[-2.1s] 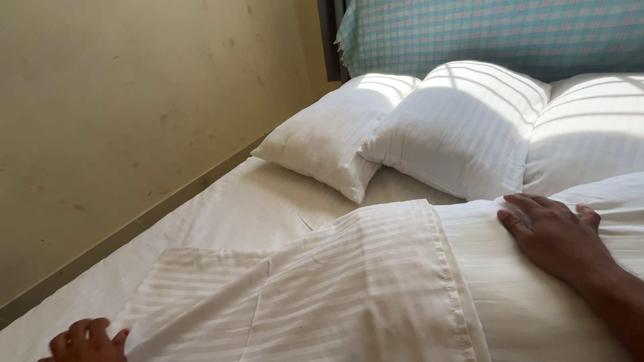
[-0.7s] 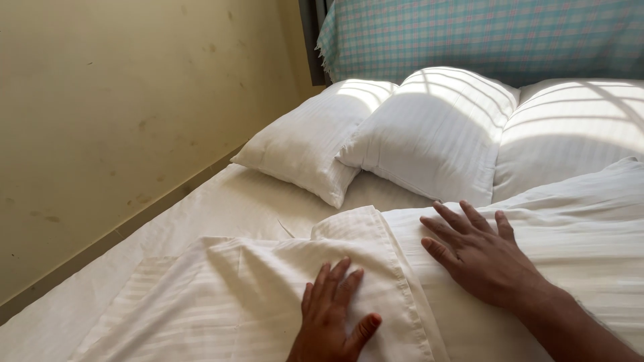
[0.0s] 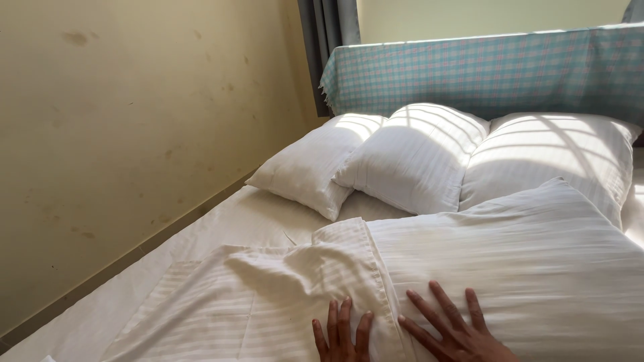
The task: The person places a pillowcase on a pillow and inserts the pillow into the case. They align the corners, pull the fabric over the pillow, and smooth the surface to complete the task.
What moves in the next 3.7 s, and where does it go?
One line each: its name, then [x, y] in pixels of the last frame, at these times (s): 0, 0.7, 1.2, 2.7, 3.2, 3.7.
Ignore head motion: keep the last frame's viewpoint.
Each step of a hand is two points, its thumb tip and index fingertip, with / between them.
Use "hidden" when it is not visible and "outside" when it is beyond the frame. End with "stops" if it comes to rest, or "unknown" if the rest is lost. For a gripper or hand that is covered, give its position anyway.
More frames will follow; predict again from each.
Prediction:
white striped pillowcase: [267, 307] [263, 315] [262, 314] [242, 316] hidden hidden
white pillow: [498, 287] [496, 278] [491, 273] [467, 272] [459, 263] [455, 260]
left hand: [383, 342]/[363, 309] [381, 349]/[371, 316] [298, 346]/[271, 324] [161, 353]/[140, 347] unknown
right hand: [416, 360]/[402, 312] [431, 351]/[413, 304] [421, 308]/[416, 266] [410, 282]/[421, 277] [346, 320]/[331, 282] [343, 311]/[327, 277]

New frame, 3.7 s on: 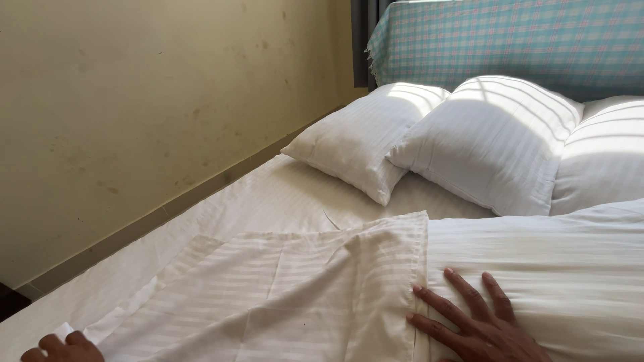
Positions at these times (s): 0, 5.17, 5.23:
white pillow: [548, 287] hidden outside

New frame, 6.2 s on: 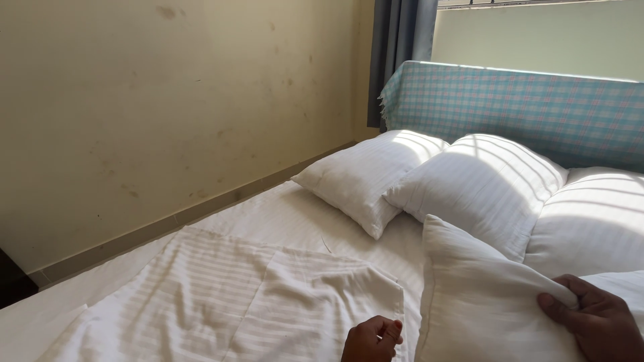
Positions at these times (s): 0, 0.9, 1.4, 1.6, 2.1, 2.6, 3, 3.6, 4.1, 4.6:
white striped pillowcase: [236, 312] [251, 301] [250, 300] [248, 302] [240, 305] [230, 302] [230, 305] [230, 298] [231, 288] [234, 284]
white pillow: [558, 317] [535, 318] [532, 318] [524, 320] [503, 321] [495, 323] [495, 321] [491, 316] [484, 317] [482, 313]
left hand: [393, 356]/[380, 348] [374, 291]/[364, 285] [382, 263]/[376, 264] [379, 275]/[373, 269] [362, 302]/[355, 300] [376, 289]/[365, 285] [376, 292]/[369, 288] [350, 258]/[350, 266] [357, 242]/[356, 249] [360, 244]/[359, 245]
right hand: [544, 297]/[542, 295] [521, 301]/[521, 297] [514, 303]/[518, 300] [502, 302]/[513, 298] [473, 293]/[477, 287] [470, 290]/[479, 289] [470, 291]/[480, 290] [453, 295]/[460, 288] [446, 303]/[448, 289] [435, 256]/[431, 247]

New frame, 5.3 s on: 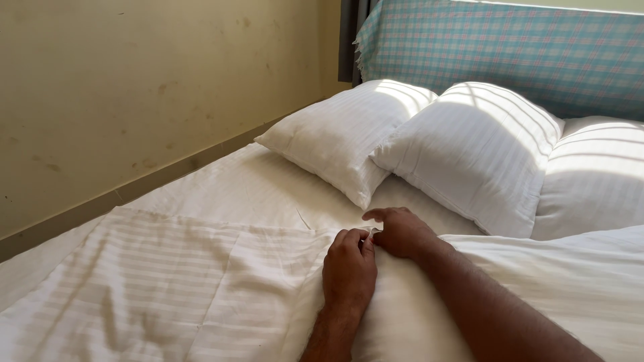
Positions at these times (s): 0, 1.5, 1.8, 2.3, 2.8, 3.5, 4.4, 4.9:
white striped pillowcase: [196, 297] [201, 309] [209, 308] [235, 310] [241, 307] [245, 304] [236, 326] [221, 340]
white pillow: [508, 302] [506, 312] [518, 314] [544, 315] [548, 313] [540, 308] [561, 329] [589, 352]
left hand: [370, 238]/[366, 239] [356, 340]/[348, 333] [376, 340]/[370, 311] [422, 331]/[418, 312] [434, 339]/[429, 334] [404, 334]/[401, 340] outside/[398, 358] outside/[408, 348]
right hand: [378, 233]/[372, 223] [403, 236]/[392, 229] [416, 233]/[410, 233] [439, 228]/[426, 224] [418, 245]/[407, 243] [435, 254]/[427, 253] [433, 258]/[422, 249] [450, 293]/[459, 264]

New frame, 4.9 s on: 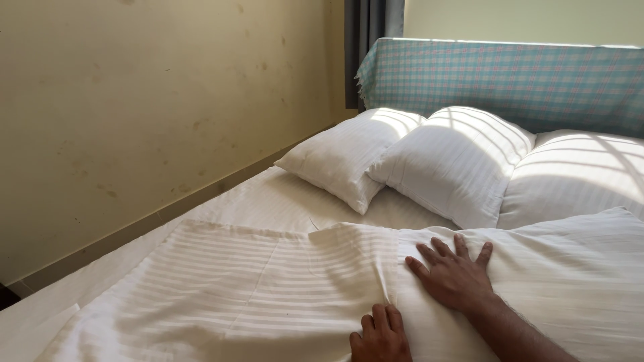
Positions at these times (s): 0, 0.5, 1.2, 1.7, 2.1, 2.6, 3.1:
white striped pillowcase: [247, 300] [249, 294] [255, 280] [251, 287] [246, 289] [247, 295] [249, 300]
left hand: [388, 319]/[383, 306] [388, 313]/[382, 303] [384, 307]/[380, 299] [395, 314]/[383, 293] [397, 317]/[384, 299] [368, 331]/[360, 321] [382, 334]/[372, 332]
right hand: [411, 262]/[422, 244] [448, 250]/[444, 245] [466, 244]/[469, 226] [539, 237]/[555, 220] [398, 288]/[381, 265] [397, 289]/[383, 272] [395, 290]/[383, 274]

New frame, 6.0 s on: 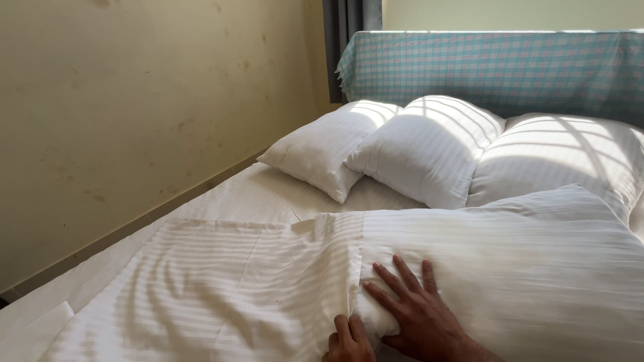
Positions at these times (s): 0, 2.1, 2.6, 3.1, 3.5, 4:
white striped pillowcase: [226, 297] hidden hidden [245, 292] [250, 289] [258, 276]
white pillow: [488, 282] [491, 272] [492, 276] [489, 276] [490, 273] [500, 263]
right hand: [383, 343]/[362, 278] [387, 319]/[369, 289] [383, 305]/[391, 296] [400, 293]/[403, 303] [396, 279]/[397, 256] [402, 280]/[398, 256]

